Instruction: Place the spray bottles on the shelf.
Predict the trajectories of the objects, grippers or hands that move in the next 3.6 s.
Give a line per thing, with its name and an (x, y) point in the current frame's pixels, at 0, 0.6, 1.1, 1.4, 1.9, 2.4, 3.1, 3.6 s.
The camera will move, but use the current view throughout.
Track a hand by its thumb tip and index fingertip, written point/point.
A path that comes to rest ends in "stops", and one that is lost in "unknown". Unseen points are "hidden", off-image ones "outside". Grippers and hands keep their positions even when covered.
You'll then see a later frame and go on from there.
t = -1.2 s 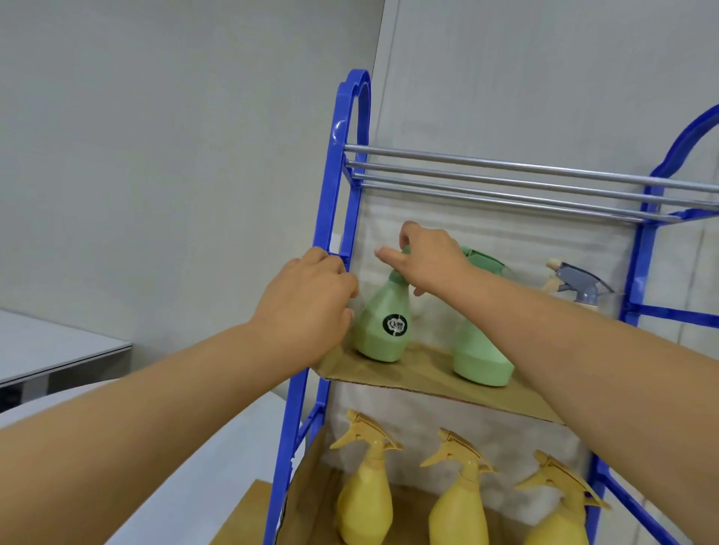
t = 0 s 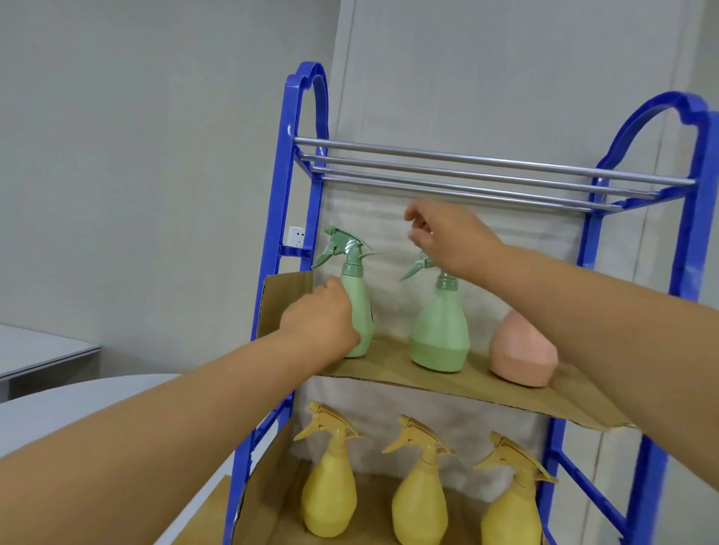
left hand: (353, 330)/(334, 287) (367, 339)/(340, 309) (369, 337)/(341, 305) (370, 338)/(342, 305) (415, 318)/(397, 275) (464, 355)/(437, 325) (424, 349)/(410, 322) (364, 344)/(338, 303)
right hand: (408, 231)/(406, 218) (448, 266)/(439, 253) (442, 268)/(428, 253) (446, 271)/(433, 253) (517, 259)/(535, 212) (507, 344)/(541, 318) stops

